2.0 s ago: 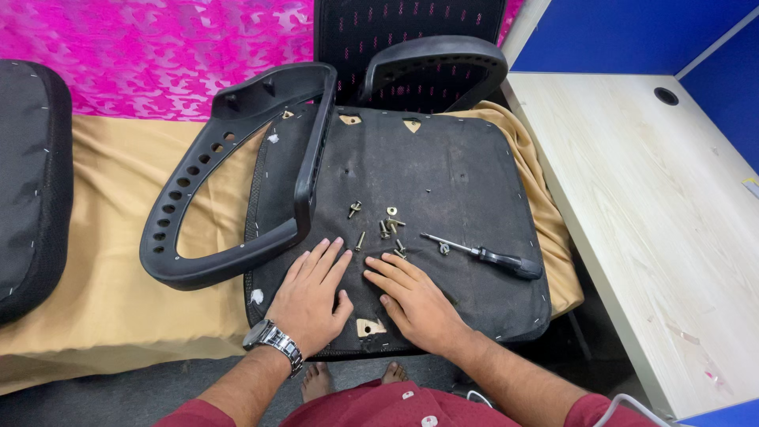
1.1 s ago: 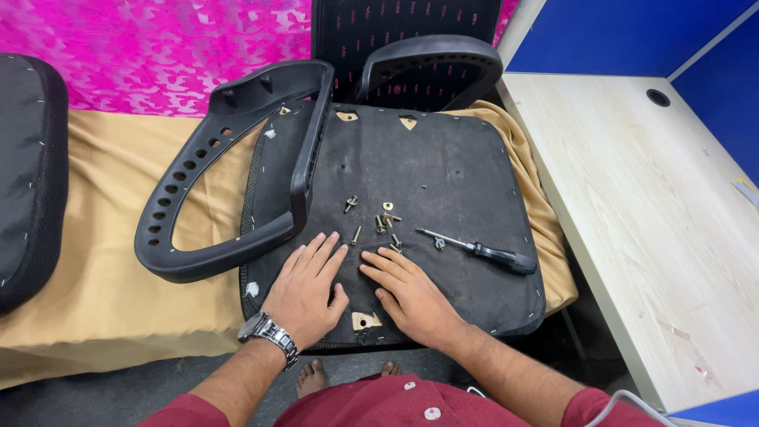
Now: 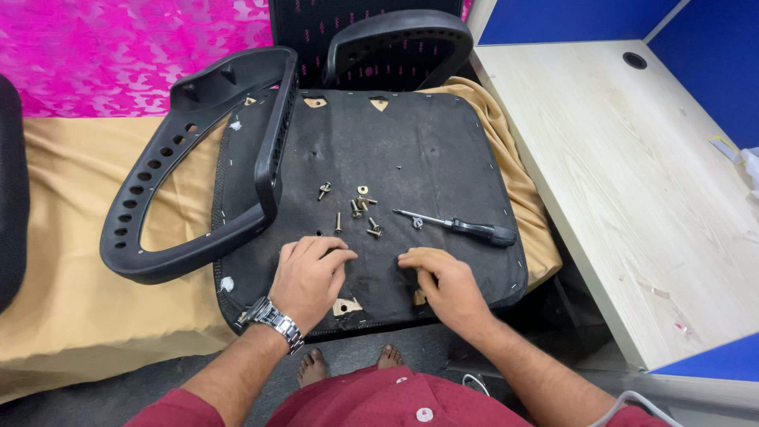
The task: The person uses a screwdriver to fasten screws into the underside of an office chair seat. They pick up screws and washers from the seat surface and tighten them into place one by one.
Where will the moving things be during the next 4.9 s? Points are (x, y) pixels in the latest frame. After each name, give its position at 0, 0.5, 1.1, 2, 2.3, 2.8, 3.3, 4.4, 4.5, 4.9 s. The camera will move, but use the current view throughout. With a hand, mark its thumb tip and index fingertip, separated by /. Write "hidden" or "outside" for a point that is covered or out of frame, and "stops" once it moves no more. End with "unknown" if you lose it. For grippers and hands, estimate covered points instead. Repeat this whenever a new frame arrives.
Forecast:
black-handled screwdriver: (461, 227) (470, 226) (470, 241) (531, 271) (529, 273) (524, 271) (518, 272) (497, 269) stops
metal screw: (338, 221) (339, 223) (414, 272) (430, 296) (432, 295) stops
left hand: (342, 267)/(352, 255) (336, 235)/(344, 224) (415, 280)/(416, 264) (428, 293)/(432, 287) (431, 296)/(435, 289) (433, 296)/(438, 288) (435, 297)/(440, 288) (442, 301)/(440, 296) stops
right hand: (420, 270)/(404, 261) (475, 246)/(475, 219) (484, 239)/(468, 231) (535, 261)/(523, 253) (536, 257)/(520, 254) (524, 256)/(507, 249) (512, 260)/(499, 249) (469, 284)/(467, 256) (468, 280)/(465, 263) (474, 287)/(466, 262)

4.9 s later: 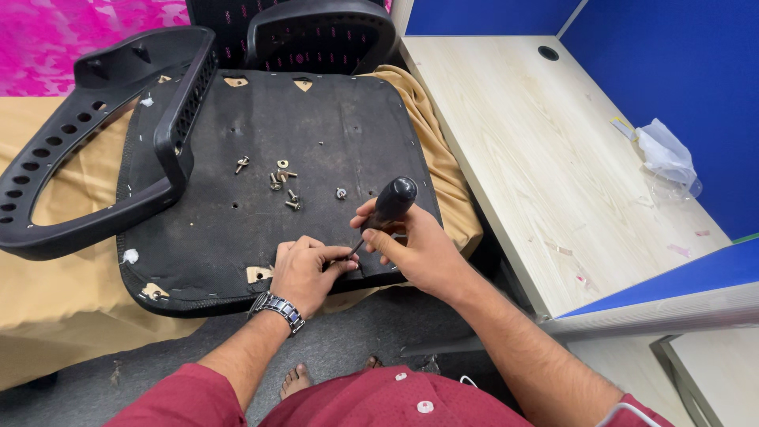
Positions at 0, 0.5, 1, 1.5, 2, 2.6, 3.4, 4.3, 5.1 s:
right hand: (367, 236)/(362, 215) (364, 235)/(363, 223) (359, 237)/(365, 215) (360, 240)/(377, 232) (351, 244)/(355, 224) (358, 232)/(363, 222) (353, 243)/(355, 237) (358, 240)/(355, 222) (360, 239)/(357, 226)

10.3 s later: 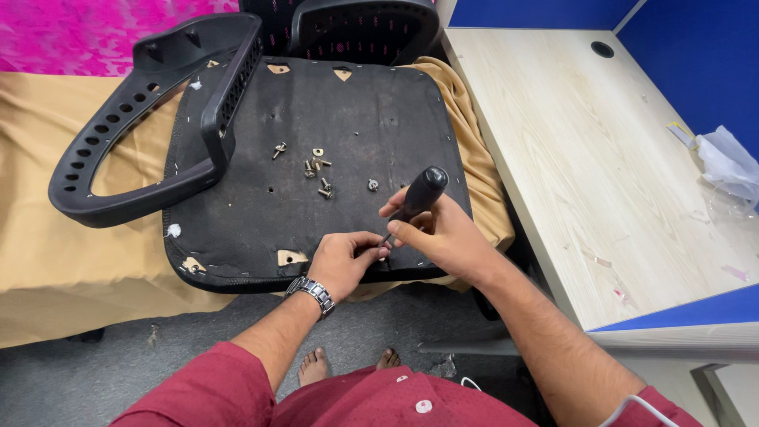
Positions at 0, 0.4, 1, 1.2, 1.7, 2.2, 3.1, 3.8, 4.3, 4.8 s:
right hand: (392, 228)/(393, 204) (393, 230)/(389, 209) (403, 229)/(400, 209) (395, 230)/(392, 216) stops

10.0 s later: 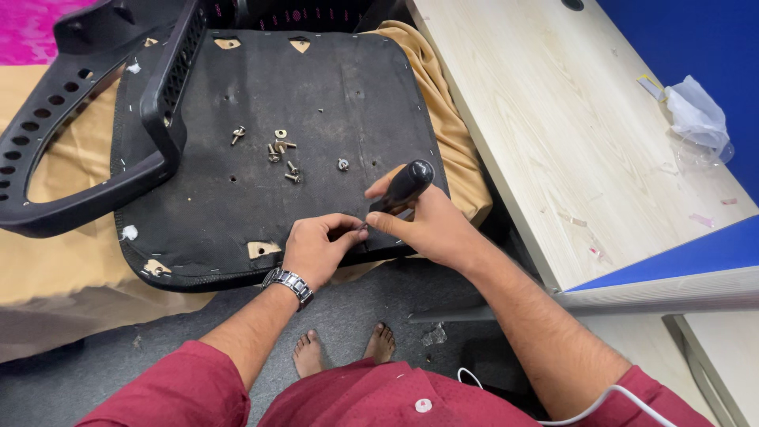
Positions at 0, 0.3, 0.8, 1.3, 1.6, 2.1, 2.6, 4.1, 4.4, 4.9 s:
black-handled screwdriver: (393, 198) (391, 196) (379, 196) (380, 200) (380, 201) (376, 197) (377, 198) (373, 194) (365, 198) (361, 195)
right hand: (370, 218)/(374, 193) (369, 217)/(375, 199) (367, 219)/(370, 197) (359, 222)/(365, 193) (358, 222)/(366, 202) (359, 223)/(359, 208) (357, 219)/(369, 209) (349, 217)/(362, 205) (346, 223)/(358, 204) (347, 219)/(354, 198)

